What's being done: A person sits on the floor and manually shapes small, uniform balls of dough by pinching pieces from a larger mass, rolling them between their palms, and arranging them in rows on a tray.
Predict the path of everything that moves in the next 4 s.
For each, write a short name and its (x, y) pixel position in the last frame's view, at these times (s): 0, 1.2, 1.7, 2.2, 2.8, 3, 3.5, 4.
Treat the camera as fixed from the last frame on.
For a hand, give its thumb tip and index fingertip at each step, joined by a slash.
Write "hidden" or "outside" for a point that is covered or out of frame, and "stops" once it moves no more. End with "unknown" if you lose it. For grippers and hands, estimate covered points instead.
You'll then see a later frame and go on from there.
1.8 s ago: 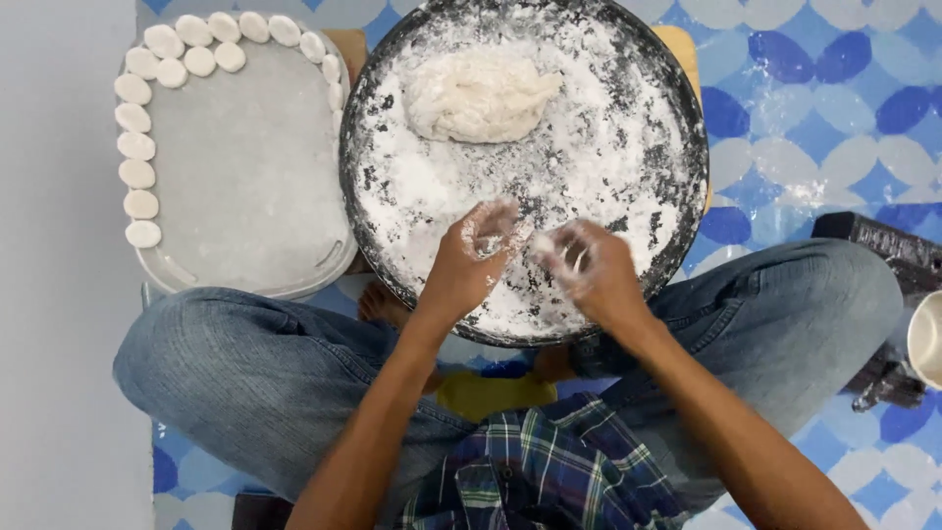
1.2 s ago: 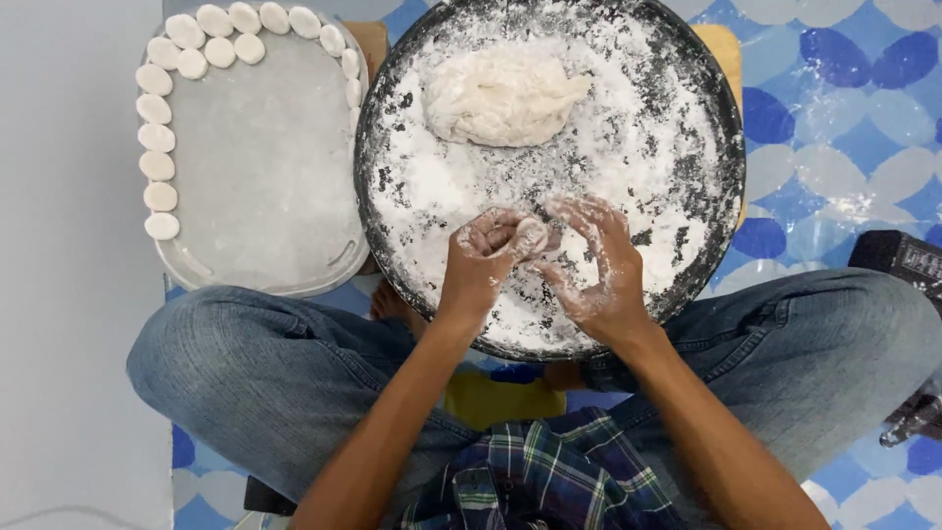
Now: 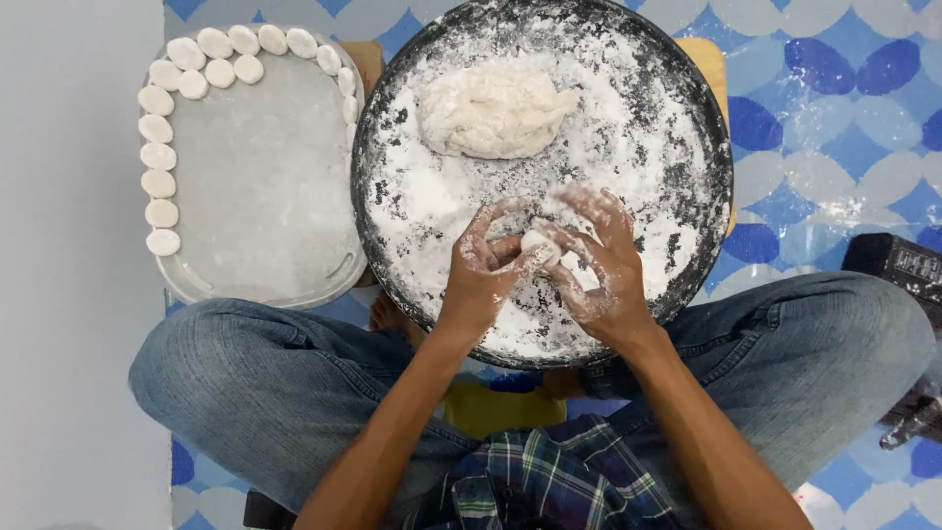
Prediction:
left hand: (546, 252)/(504, 206) (537, 252)/(496, 198) (548, 248)/(501, 205) (553, 265)/(518, 206) (539, 268)/(507, 198) (548, 270)/(505, 196) (541, 277)/(523, 199) (551, 252)/(500, 199)
right hand: (539, 269)/(546, 220) (526, 266)/(541, 210) (526, 266)/(537, 226) (522, 268)/(532, 226) (526, 268)/(536, 226) (523, 272)/(526, 228) (525, 270)/(533, 228) (523, 265)/(528, 221)

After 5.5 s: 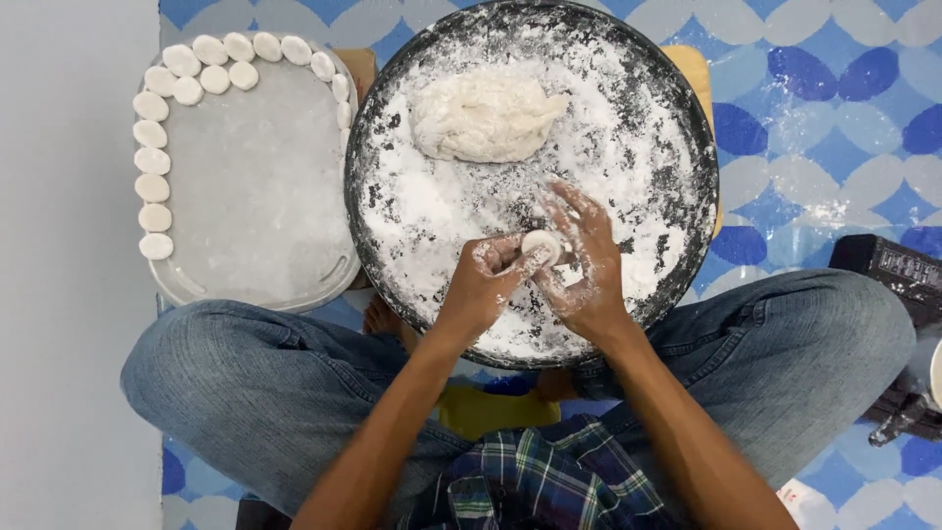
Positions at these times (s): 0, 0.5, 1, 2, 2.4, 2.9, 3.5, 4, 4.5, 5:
small white dough disc: (540, 247) (537, 246) (547, 262) (563, 277) (560, 275) (560, 272) (550, 274) (533, 252) (530, 241) (541, 246)
left hand: (550, 252)/(520, 230) (541, 269)/(538, 235) (544, 272)/(522, 240) (553, 296)/(558, 260) (550, 285)/(554, 266) (544, 287)/(549, 280) (538, 277)/(513, 253) (531, 265)/(526, 237) (523, 244)/(512, 236) (533, 277)/(528, 238)
right hand: (524, 255)/(535, 204) (523, 264)/(528, 217) (519, 282)/(533, 197) (526, 307)/(523, 211) (526, 299)/(524, 213) (529, 304)/(529, 209) (516, 285)/(524, 205) (518, 282)/(524, 206) (536, 246)/(526, 208) (558, 232)/(545, 201)

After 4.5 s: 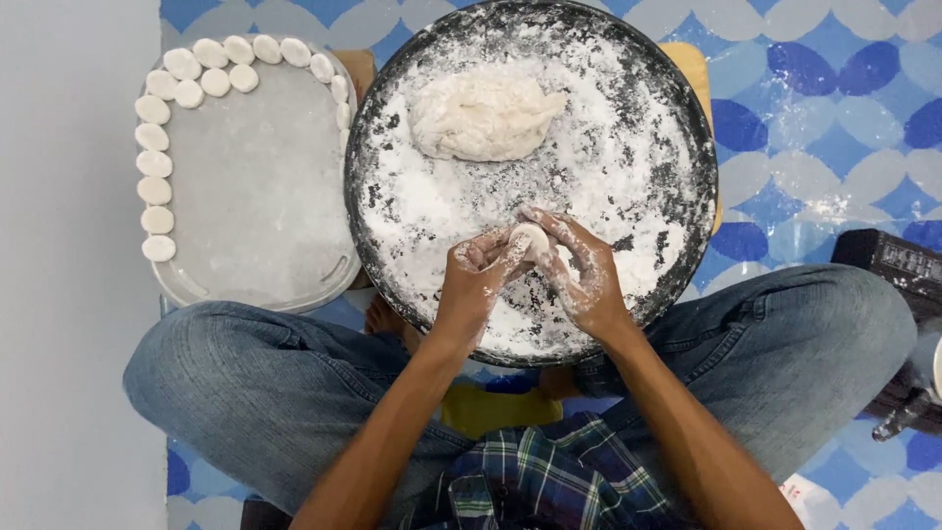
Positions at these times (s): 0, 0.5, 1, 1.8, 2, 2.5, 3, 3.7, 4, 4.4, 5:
left hand: (521, 245)/(511, 237) (531, 277)/(527, 239) (515, 262)/(505, 250) (521, 278)/(497, 227) (517, 257)/(490, 228) (516, 241)/(493, 228) (527, 237)/(505, 234) (528, 246)/(526, 237) (520, 237)/(518, 218) (538, 256)/(507, 206) (543, 248)/(507, 203)
right hand: (534, 246)/(524, 209) (556, 232)/(543, 202) (549, 221)/(528, 205) (531, 240)/(537, 200) (522, 246)/(531, 213) (525, 239)/(540, 199) (517, 267)/(521, 213) (520, 265)/(525, 217) (521, 262)/(527, 217) (520, 268)/(524, 222) (523, 264)/(528, 214)

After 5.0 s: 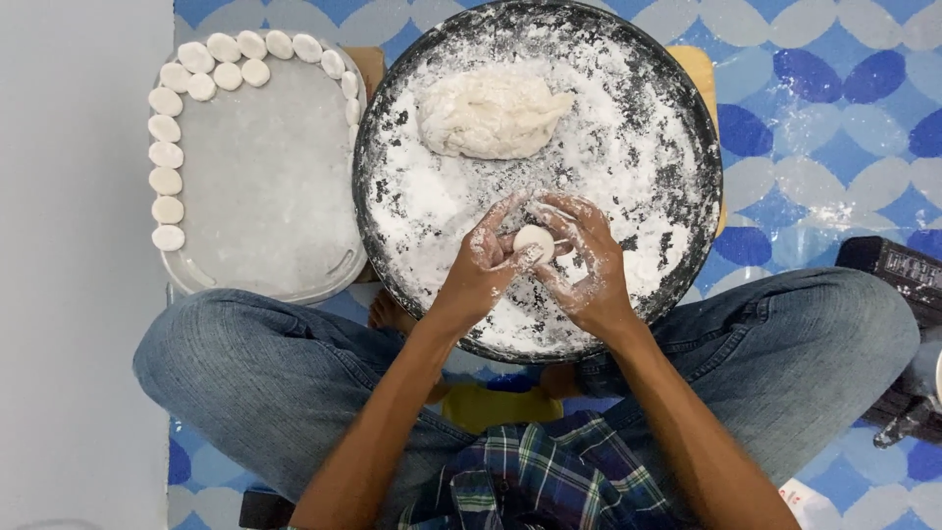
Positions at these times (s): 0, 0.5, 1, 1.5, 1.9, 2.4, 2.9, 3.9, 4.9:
small white dough disc: (533, 244) (536, 249) (523, 250) (517, 249) (507, 248) (354, 140) (315, 94) (306, 72) (290, 56)
left hand: (546, 246)/(510, 201) (546, 258)/(516, 207) (542, 241)/(503, 201) (524, 253)/(493, 200) (520, 243)/(491, 205) (366, 152)/(356, 118) (312, 120)/(280, 92) (354, 122)/(328, 84) (446, 135)/(460, 60)
right hand: (525, 262)/(531, 212) (517, 268)/(531, 213) (512, 267)/(521, 212) (517, 268)/(520, 217) (509, 267)/(516, 215) (538, 252)/(538, 199) (547, 263)/(542, 223) (547, 268)/(539, 232) (585, 158)/(610, 101)

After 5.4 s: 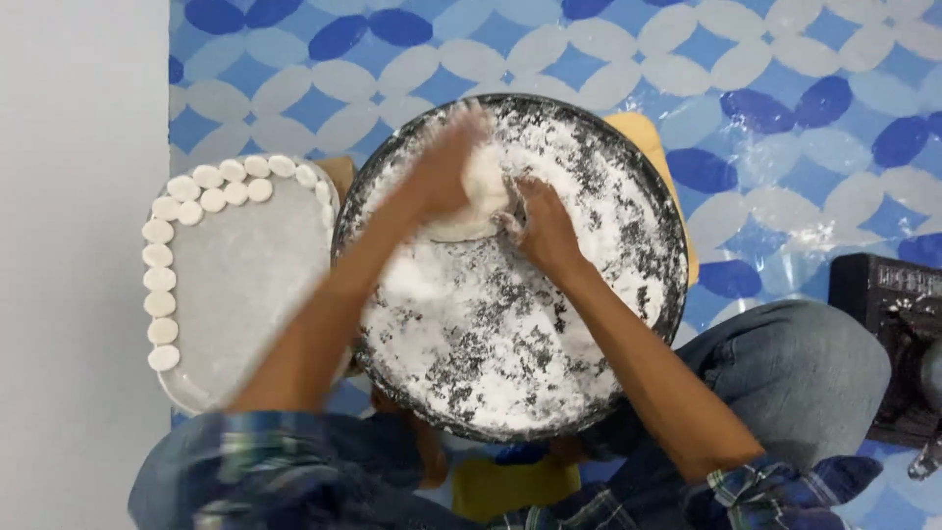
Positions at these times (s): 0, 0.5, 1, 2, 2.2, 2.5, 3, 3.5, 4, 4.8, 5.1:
small white dough ball: hidden hidden hidden hidden hidden (553, 188) (556, 207) (634, 135) (484, 279) (515, 282) (499, 292)
left hand: (471, 198)/(480, 112) (449, 78)/outside (495, 239)/(506, 177) (509, 207)/(518, 175) (505, 207)/(521, 174) (519, 225)/(527, 177) (509, 219)/(517, 178) (517, 196)/(505, 120) (493, 288)/(459, 258) (464, 283)/(490, 261) (495, 301)/(490, 271)
right hand: (499, 217)/(511, 181) (506, 217)/(513, 185) (521, 194)/(522, 195) (530, 203)/(541, 203) (535, 200)/(545, 204) (554, 207)/(558, 179) (564, 213)/(560, 211) (640, 157)/(665, 67) (484, 271)/(495, 264) (523, 288)/(516, 263) (507, 305)/(513, 258)

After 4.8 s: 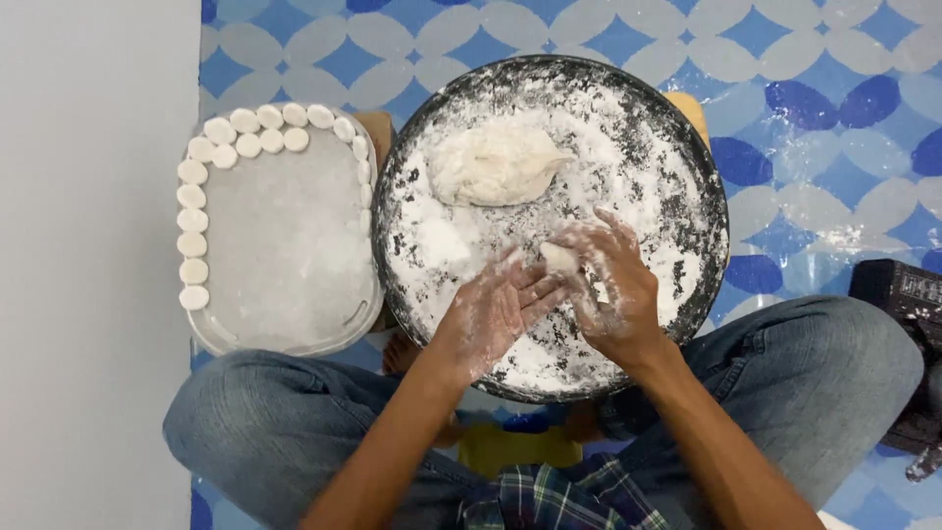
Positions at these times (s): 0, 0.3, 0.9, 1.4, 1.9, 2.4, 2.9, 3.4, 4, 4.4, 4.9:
small white dough ball: (558, 259) (535, 267) (536, 275) (539, 278) (561, 265) hidden hidden hidden hidden hidden (513, 273)
left hand: (505, 255)/(526, 233) (532, 276)/(524, 243) (525, 277)/(511, 237) (545, 271)/(520, 251) (543, 292)/(542, 256) (485, 253)/(529, 249) (533, 270)/(515, 222) (542, 274)/(514, 218) (519, 274)/(526, 234) (532, 275)/(555, 248) (530, 277)/(471, 243)
right hand: (565, 267)/(562, 240) (544, 282)/(557, 233) (535, 279)/(529, 254) (535, 324)/(542, 246) (581, 267)/(591, 195) (512, 267)/(518, 231) (557, 292)/(559, 204) (519, 259)/(541, 174) (499, 272)/(563, 168) (565, 227)/(613, 158) (544, 307)/(520, 257)

